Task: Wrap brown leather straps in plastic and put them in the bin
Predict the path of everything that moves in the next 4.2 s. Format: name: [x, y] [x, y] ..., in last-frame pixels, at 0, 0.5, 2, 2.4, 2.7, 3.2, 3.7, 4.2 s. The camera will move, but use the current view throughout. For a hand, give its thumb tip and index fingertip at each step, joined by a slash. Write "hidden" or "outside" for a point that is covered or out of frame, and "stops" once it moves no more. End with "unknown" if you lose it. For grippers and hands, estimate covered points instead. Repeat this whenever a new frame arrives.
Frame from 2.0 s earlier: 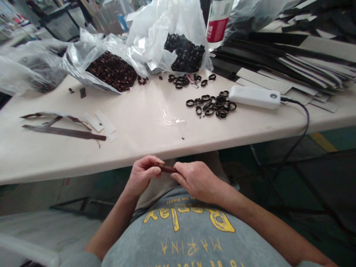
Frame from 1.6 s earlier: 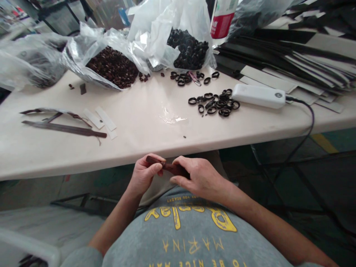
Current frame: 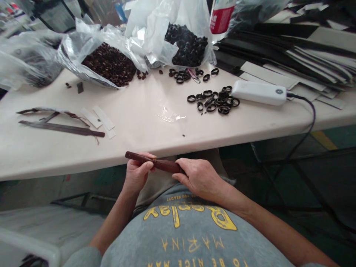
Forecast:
brown leather strap: [167, 166] [163, 167] [171, 167] [168, 174] [171, 165] [172, 165] stops
left hand: [153, 163]/[152, 159] [171, 173]/[168, 166] [150, 156]/[152, 160] [153, 162]/[157, 167] [165, 164]/[169, 158] [166, 163]/[169, 159] [166, 164]/[169, 160] [169, 162]/[172, 159]
right hand: [173, 175]/[178, 172] [171, 173]/[178, 177] [188, 175]/[191, 177] [175, 180]/[176, 189] [177, 170]/[180, 174] [174, 172]/[176, 172] [177, 173]/[176, 173] [180, 172]/[180, 172]

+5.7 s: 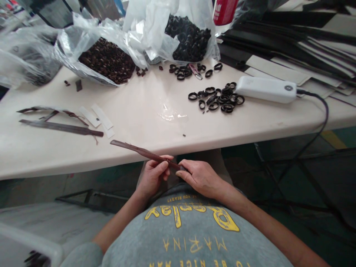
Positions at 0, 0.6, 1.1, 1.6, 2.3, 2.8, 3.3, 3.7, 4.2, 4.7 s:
brown leather strap: [170, 163] [162, 161] [163, 158] [163, 161] [164, 160] [166, 164] [166, 162] stops
left hand: [168, 162]/[172, 159] [168, 163]/[172, 161] [170, 162]/[174, 158] [174, 164]/[178, 160] [171, 164]/[171, 160] [175, 166]/[174, 163] [175, 164]/[175, 162] [156, 153]/[162, 153] [162, 157]/[167, 156] [160, 157]/[165, 155]

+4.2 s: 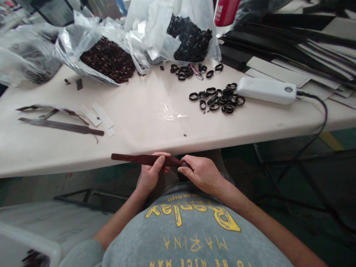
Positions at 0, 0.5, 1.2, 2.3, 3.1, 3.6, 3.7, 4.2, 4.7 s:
brown leather strap: [169, 161] [169, 161] [171, 162] [173, 165] [169, 163] [170, 164] [169, 164] [207, 174] [202, 182]
left hand: [163, 157]/[167, 156] [161, 156]/[165, 155] [167, 157]/[171, 158] [167, 158]/[170, 160] [148, 154]/[150, 151] [157, 157]/[159, 166] [156, 157]/[158, 167] [163, 167]/[163, 176] [158, 186]/[154, 193]
right hand: [177, 168]/[185, 170] [177, 167]/[185, 169] [174, 169]/[181, 169] [174, 174]/[180, 171] [179, 169]/[179, 167] [177, 164]/[182, 173] [177, 164]/[180, 171] [160, 176]/[169, 172] [161, 189]/[163, 189]

